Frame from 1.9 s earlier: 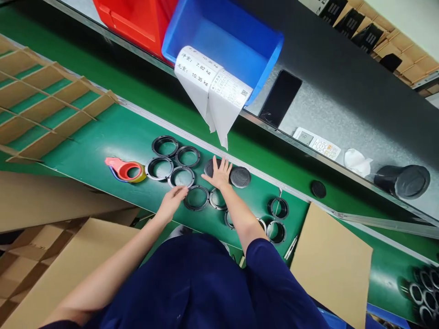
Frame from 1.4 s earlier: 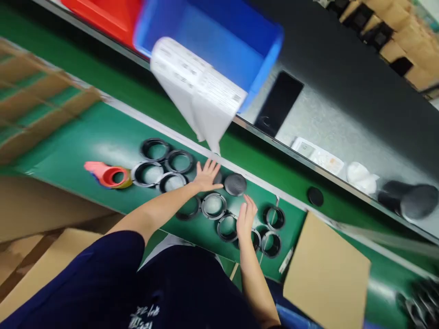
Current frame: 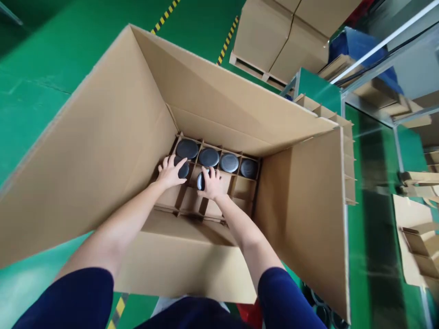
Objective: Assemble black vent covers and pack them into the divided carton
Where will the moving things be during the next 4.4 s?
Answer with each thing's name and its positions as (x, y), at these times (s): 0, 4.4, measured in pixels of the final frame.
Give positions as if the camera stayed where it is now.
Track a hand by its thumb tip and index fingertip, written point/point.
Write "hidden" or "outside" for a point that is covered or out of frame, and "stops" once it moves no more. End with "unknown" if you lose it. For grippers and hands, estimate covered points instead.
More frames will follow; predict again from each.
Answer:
left hand: (186, 180)/(186, 159) outside
right hand: (198, 195)/(203, 168) outside

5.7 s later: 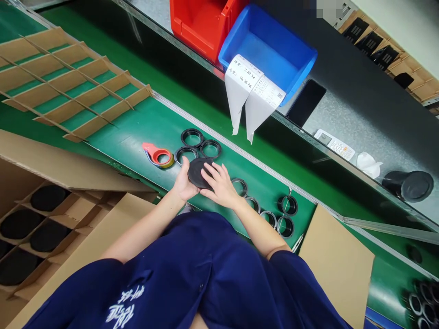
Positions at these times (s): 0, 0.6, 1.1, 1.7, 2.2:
black round vent cover lid: (200, 173) (209, 146) (221, 144) stops
left hand: (186, 159)/(209, 162) (181, 157)/(186, 160) (228, 147)/(223, 134) (230, 151)/(224, 136) (229, 143)/(224, 130)
right hand: (200, 190)/(201, 169) (199, 152)/(209, 136) (240, 166)/(237, 164) (244, 194)/(232, 196) (244, 200)/(233, 203)

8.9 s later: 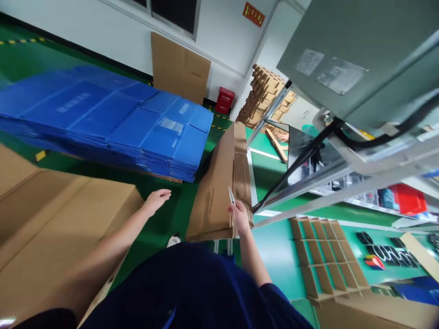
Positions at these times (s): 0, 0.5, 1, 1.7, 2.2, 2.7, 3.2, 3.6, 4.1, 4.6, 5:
small metal snips: (233, 200) (237, 170) (241, 153) (242, 150) (244, 149) (243, 150) hidden hidden hidden hidden (244, 148)
thin white packing strap: hidden (232, 146) (240, 146) stops
left hand: (169, 195)/(171, 193) (221, 153)/(224, 154) (238, 148)/(238, 149) stops
right hand: (231, 204)/(231, 203) (235, 173)/(237, 171) (239, 153)/(241, 152) (240, 151)/(241, 150) (241, 151)/(242, 150) (241, 152)/(242, 150) (239, 151)/(241, 149) (239, 148)/(240, 149) (238, 148)/(241, 149) (238, 149)/(241, 149) (243, 150)/(246, 150)

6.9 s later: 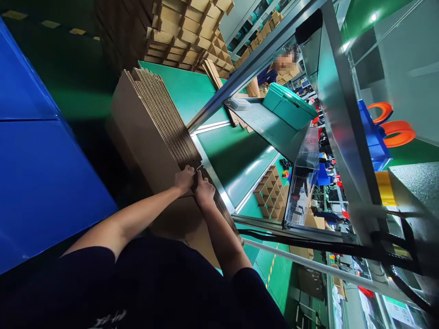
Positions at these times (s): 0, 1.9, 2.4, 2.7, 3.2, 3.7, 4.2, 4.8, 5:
small metal snips: (200, 175) hidden outside outside outside outside (359, 310) (354, 265) (343, 253)
thin white packing strap: (198, 168) hidden outside outside outside (361, 321) (358, 297) (347, 258) (345, 241)

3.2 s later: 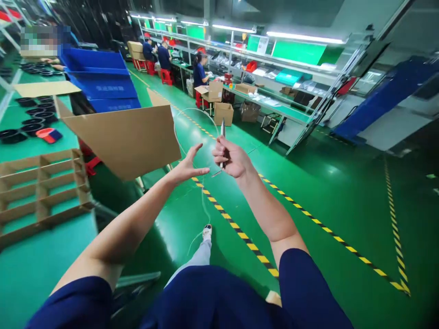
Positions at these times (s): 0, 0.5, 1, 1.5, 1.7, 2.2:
small metal snips: (222, 143) (236, 111) (227, 99) (201, 80) (196, 87) (169, 87)
thin white packing strap: (189, 151) (205, 116) (213, 96) (194, 86) (181, 79) (144, 68)
left hand: (210, 171)/(202, 144) (208, 92)/(208, 99) (211, 81)/(209, 86) (196, 87)/(197, 91) (181, 74)/(185, 79) (146, 67)/(150, 67)
right hand: (215, 134)/(219, 140) (233, 109)/(232, 107) (224, 98)/(225, 97) (197, 80)/(198, 81) (193, 86)/(194, 88) (166, 85)/(168, 87)

